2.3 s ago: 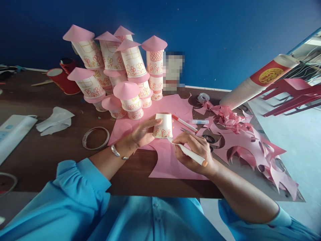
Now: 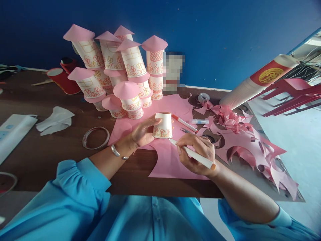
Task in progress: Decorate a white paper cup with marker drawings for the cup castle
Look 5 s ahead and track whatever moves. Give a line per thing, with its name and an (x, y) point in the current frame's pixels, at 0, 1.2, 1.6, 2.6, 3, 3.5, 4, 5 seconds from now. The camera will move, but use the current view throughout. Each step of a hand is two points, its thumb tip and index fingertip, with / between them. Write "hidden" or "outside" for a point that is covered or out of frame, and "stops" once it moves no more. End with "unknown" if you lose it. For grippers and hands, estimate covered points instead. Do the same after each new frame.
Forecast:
white paper cup with flower drawings: (162, 126) (164, 123) (165, 124) (165, 123) (166, 122) (169, 120) (170, 122) (169, 124)
white marker with orange end: (193, 154) (192, 151) (190, 151) (192, 152) (191, 145) (191, 140) (200, 144) (196, 146)
left hand: (162, 118)/(171, 115) (161, 115)/(169, 116) (162, 116)/(167, 115) (162, 116)/(167, 115) (160, 114)/(167, 115) (172, 132)/(178, 118) (173, 135)/(180, 119) (175, 139)/(179, 119)
right hand: (180, 144)/(178, 149) (180, 141)/(178, 144) (178, 140)/(176, 144) (179, 142)/(176, 146) (179, 137)/(175, 130) (182, 134)/(178, 126) (187, 134)/(188, 134) (183, 136)/(181, 138)

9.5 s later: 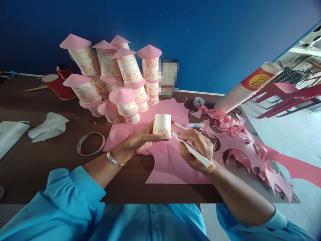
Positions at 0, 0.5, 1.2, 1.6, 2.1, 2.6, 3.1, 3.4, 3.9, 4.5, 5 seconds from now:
left hand: (166, 140)/(168, 130) (163, 136)/(170, 119) (169, 142)/(173, 124) stops

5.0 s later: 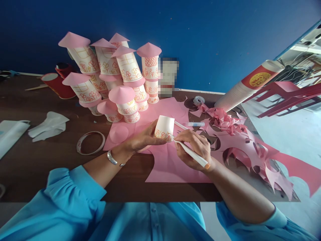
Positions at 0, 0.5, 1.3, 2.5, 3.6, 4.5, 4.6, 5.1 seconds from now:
white marker with orange end: (190, 152) (189, 152) (188, 151) (190, 151) (194, 146) (190, 151) stops
left hand: (171, 141)/(172, 124) (171, 142)/(172, 125) (173, 143)/(174, 124) (171, 142)/(173, 125) (164, 135)/(172, 121) (171, 142)/(173, 123) stops
right hand: (178, 140)/(175, 143) (177, 141)/(174, 143) (176, 140)/(173, 143) (179, 139)/(176, 142) (181, 136)/(178, 135) (177, 140)/(174, 142) stops

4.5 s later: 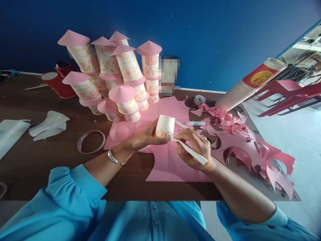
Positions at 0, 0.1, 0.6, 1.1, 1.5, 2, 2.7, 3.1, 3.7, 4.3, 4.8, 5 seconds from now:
white marker with orange end: (190, 150) (190, 150) (189, 149) (189, 149) (189, 150) (189, 150) (190, 150) (190, 149) (190, 149) (190, 151) (197, 151) (196, 143)
right hand: (177, 139)/(175, 141) (177, 139)/(174, 141) (177, 138)/(173, 140) (177, 139)/(175, 141) (177, 140)/(174, 142) (177, 138)/(174, 142) (178, 138)/(175, 141) (178, 138)/(175, 140) (179, 138)/(175, 142) (179, 139)/(174, 142) (182, 138)/(180, 138) (183, 133)/(182, 134)

